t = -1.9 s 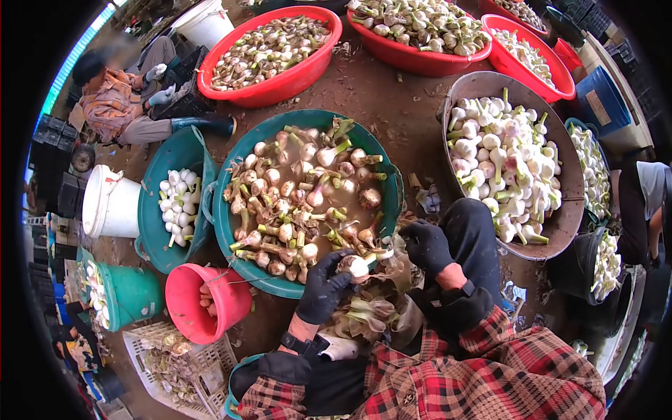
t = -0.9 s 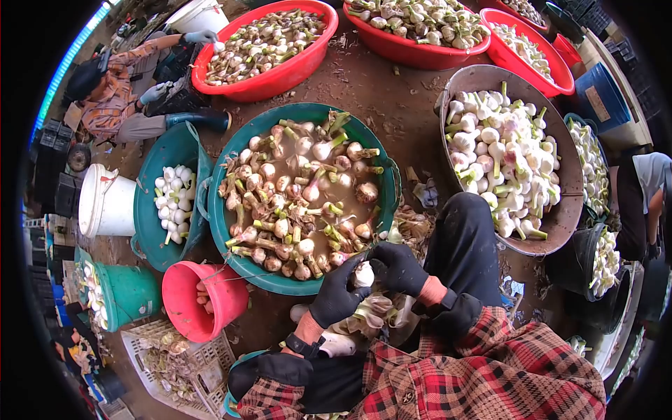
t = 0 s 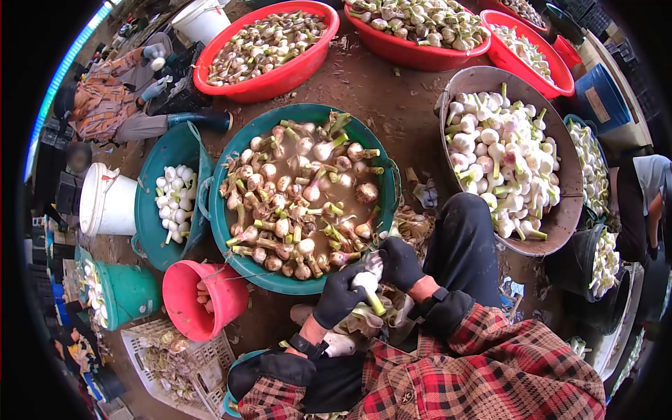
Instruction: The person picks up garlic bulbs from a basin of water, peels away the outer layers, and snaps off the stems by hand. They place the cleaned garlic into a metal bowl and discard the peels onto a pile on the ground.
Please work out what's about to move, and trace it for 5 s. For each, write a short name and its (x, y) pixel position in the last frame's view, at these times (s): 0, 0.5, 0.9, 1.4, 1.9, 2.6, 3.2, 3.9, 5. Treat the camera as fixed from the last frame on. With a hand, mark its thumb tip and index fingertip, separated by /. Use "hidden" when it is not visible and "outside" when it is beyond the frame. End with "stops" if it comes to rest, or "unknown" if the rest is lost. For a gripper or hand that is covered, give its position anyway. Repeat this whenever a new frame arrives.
white garlic bulb with green stem: (366, 283) (375, 254) hidden hidden hidden hidden hidden hidden hidden
garlic bulb with green stem: (363, 230) (363, 230) (363, 230) (353, 231) (340, 249) (352, 261) (350, 264) (360, 282) hidden
left hand: (362, 289)/(366, 265) (366, 279)/(367, 268) (386, 299)/(382, 289) (357, 270)/(354, 265) (341, 258)/(334, 246) (345, 267)/(347, 251) (357, 270)/(346, 246) (354, 291)/(354, 281) (322, 254)/(339, 260)
right hand: (381, 253)/(383, 249) (392, 251)/(390, 246) (453, 195)/(446, 186) (365, 243)/(355, 223) (357, 257)/(358, 243) (385, 236)/(386, 235) (364, 265)/(361, 256) (389, 247)/(390, 251) (370, 234)/(371, 229)

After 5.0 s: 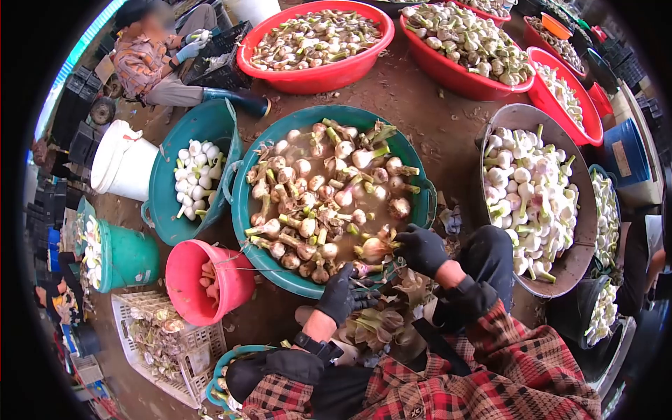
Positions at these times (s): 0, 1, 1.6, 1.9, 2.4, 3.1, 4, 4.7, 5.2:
garlic bulb with long pale stem: (374, 249) (370, 264) (376, 268) (383, 275) (387, 277) (389, 288) (587, 200) hidden hidden
large garlic bulb with green stem: hidden hidden hidden hidden hidden hidden hidden (359, 241) (378, 263)
left hand: (350, 263)/(365, 271) (375, 272)/(361, 259) (365, 274)/(367, 252) (390, 287)/(381, 261) (392, 298)/(381, 253) (391, 293)/(386, 270) (408, 338)/(404, 317) (385, 286)/(380, 286) (377, 276)/(369, 255)
right hand: (401, 252)/(402, 246) (387, 269)/(389, 265) (422, 257)/(423, 241) (395, 284)/(396, 268) (399, 272)/(399, 268) (400, 273)/(402, 271) (584, 235)/(572, 212) (380, 246)/(380, 242) (403, 265)/(404, 252)

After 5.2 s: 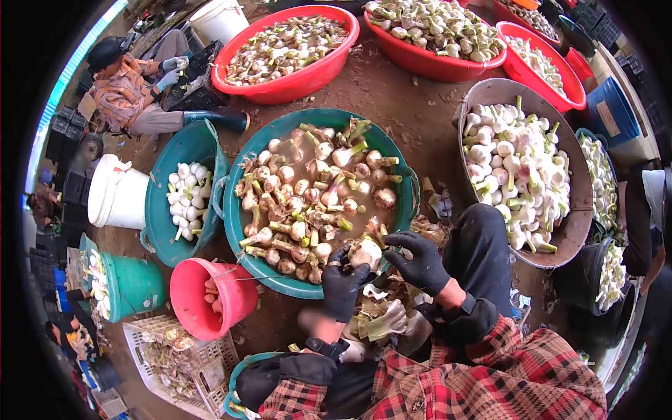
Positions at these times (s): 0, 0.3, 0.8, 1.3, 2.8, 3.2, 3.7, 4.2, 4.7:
large garlic bulb with green stem: (364, 254) (366, 260) (375, 265) (375, 271) (388, 267) hidden hidden hidden hidden
left hand: (366, 267)/(356, 248) (366, 271)/(354, 249) (368, 279)/(363, 253) (358, 274)/(363, 253) (388, 286)/(377, 257) (399, 300)/(394, 289) (364, 269)/(369, 270) (344, 254)/(350, 241) (363, 262)/(351, 242)
right hand: (388, 253)/(387, 240) (384, 260)/(386, 256) (400, 251)/(399, 251) (409, 251)/(404, 236) (404, 263)/(404, 255) (486, 193)/(478, 190) (370, 250)/(372, 246) (385, 248)/(381, 231) (371, 258)/(374, 240)

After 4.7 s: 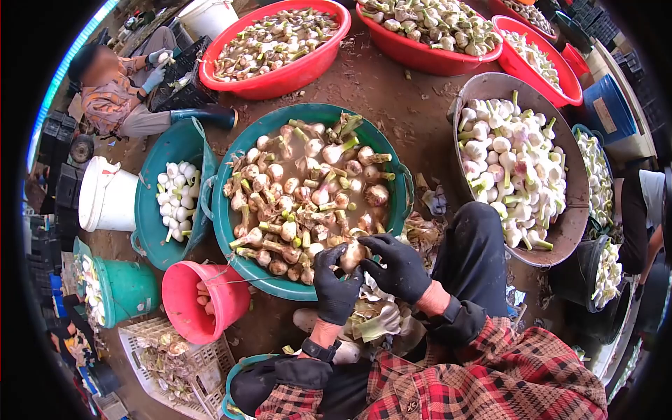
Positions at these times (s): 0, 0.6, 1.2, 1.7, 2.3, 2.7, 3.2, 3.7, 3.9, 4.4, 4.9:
large white garlic bulb with thick stem: (352, 256) (352, 261) (356, 267) (370, 278) (365, 268) (370, 272) (364, 269) (369, 288) (340, 268) (350, 270) (338, 269)
left hand: (355, 265)/(342, 246) (356, 269)/(342, 250) (359, 276)/(350, 260) (361, 284)/(360, 262) (371, 276)/(357, 248) (381, 283)/(358, 243) (372, 279)/(356, 261) (365, 299)/(374, 269) (337, 277)/(338, 252) (347, 267)/(350, 259) (331, 264)/(343, 261)
right hand: (364, 263)/(366, 243) (365, 262)/(370, 249) (369, 268)/(374, 267) (409, 247)/(409, 244) (381, 271)/(379, 258) (381, 257)/(383, 254) (378, 262)/(377, 259) (411, 259)/(411, 252) (391, 272)/(390, 244) (368, 269)/(371, 260) (368, 303)/(362, 298)

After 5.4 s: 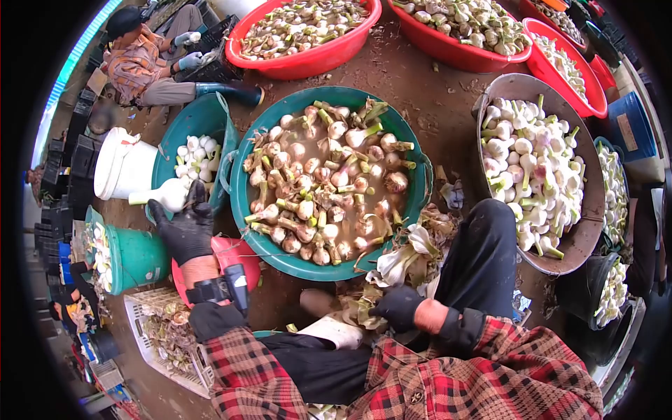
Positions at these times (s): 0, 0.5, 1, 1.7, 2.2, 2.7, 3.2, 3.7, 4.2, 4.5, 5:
round garlic bulb with green stem: hidden hidden (357, 239) (355, 245) (361, 253) (365, 253) (368, 259) (373, 264) (383, 277) (359, 258) (566, 166)
left hand: (154, 200)/(181, 182) (321, 246)/(330, 242) (353, 249)/(353, 240) (358, 254)/(344, 234) (354, 258)/(351, 238) (361, 258)/(364, 237) (373, 267)/(371, 248) (381, 275)/(367, 242) (387, 291)/(385, 254) (359, 267)/(362, 247) (385, 275)/(384, 263)
right hand: (394, 322)/(378, 315) (363, 234)/(354, 217) (361, 252)/(359, 226) (371, 249)/(374, 247) (413, 232)/(412, 230) (385, 258)/(382, 245) (387, 255)/(386, 249) (384, 259)/(388, 252) (394, 251)/(398, 252) (398, 261)/(399, 237) (559, 194)/(542, 176)

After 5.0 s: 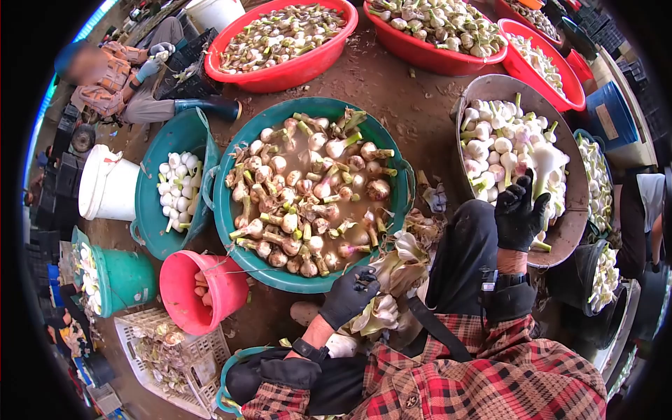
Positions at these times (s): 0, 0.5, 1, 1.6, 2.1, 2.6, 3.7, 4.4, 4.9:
large brownish-purple garlic bulb: (378, 190) (374, 185) (353, 241) (341, 251) (351, 260) (357, 260) (367, 274) (359, 262) (360, 262)
left hand: (375, 283)/(372, 271) (380, 288)/(374, 273) (361, 260)/(341, 238) (351, 260)/(335, 241) (356, 271)/(346, 248) (346, 264)/(351, 241) (372, 293)/(370, 264) (366, 274)/(354, 247) (368, 273)/(354, 247)
right hand: (542, 188)/(524, 173) (373, 197)/(366, 182) (362, 227)/(362, 239) (359, 252)/(361, 245) (373, 251)/(376, 250) (380, 259)/(373, 245) (384, 242)/(387, 248) (370, 268)/(375, 260) (372, 267)/(375, 260)

